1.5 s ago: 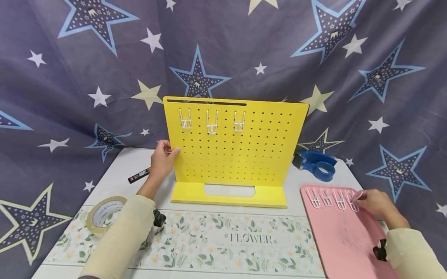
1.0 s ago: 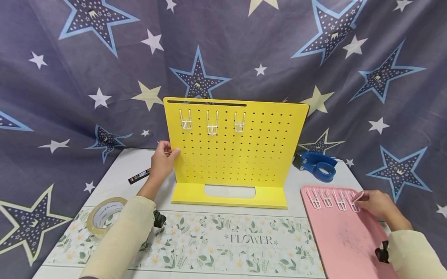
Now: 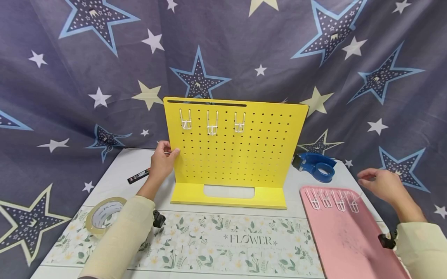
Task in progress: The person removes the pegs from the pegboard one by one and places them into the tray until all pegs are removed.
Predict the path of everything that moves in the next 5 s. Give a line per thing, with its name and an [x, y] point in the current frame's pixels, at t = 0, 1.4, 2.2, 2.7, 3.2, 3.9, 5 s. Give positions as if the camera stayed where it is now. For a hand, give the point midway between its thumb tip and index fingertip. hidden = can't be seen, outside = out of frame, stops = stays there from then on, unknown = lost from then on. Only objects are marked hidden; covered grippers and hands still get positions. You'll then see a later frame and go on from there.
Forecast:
white wire peg hook: [239, 123] [239, 123] [239, 123] [238, 123] [238, 123] [244, 129] [295, 166]
right hand: [353, 179] [264, 135] [239, 125] [235, 125] [234, 124] [241, 131] [292, 168]

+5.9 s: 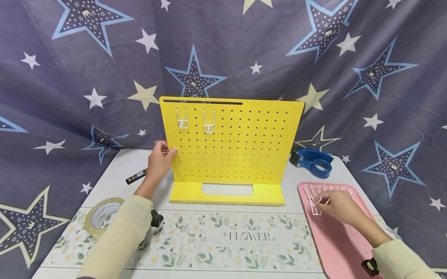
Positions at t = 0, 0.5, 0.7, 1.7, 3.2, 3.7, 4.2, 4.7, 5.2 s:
white wire peg hook: [316, 206] [317, 217] [317, 217] [318, 220] hidden hidden [319, 220] stops
right hand: [310, 205] [311, 214] [312, 216] [316, 215] [241, 139] [218, 132] [207, 127] stops

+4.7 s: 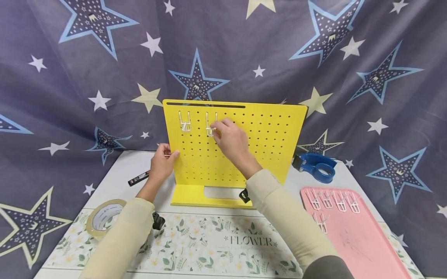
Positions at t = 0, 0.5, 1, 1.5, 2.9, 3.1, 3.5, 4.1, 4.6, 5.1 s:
white wire peg hook: [211, 126] [211, 126] [210, 126] [210, 126] [271, 156] [283, 160] [308, 176] [333, 194] [338, 213] [338, 223]
right hand: [208, 128] [207, 128] [207, 127] [206, 128] [268, 159] [279, 162] [305, 177] [327, 191] [332, 213] [331, 220]

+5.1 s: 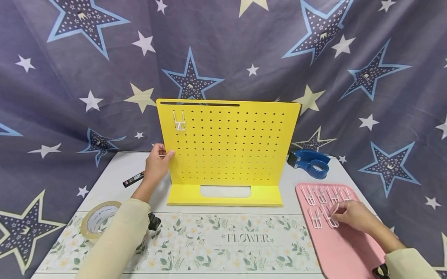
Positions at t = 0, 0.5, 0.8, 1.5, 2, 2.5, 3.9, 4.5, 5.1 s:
right hand: [326, 216] [325, 217] [327, 217] [333, 195] [313, 175] [283, 161] [186, 125] [177, 123] [177, 122]

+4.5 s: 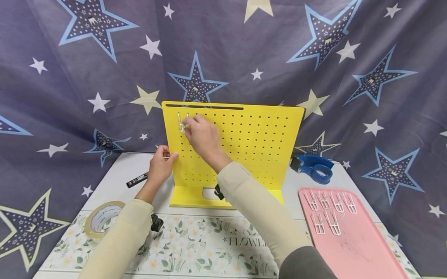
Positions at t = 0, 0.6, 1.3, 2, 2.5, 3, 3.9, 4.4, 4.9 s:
white wire peg hook: [183, 124] [183, 124] [182, 124] [191, 124] [213, 130] [245, 143] [312, 174] [347, 193] [357, 214]
right hand: [181, 125] [181, 124] [180, 123] [188, 125] [210, 131] [241, 144] [308, 174] [341, 192] [350, 213]

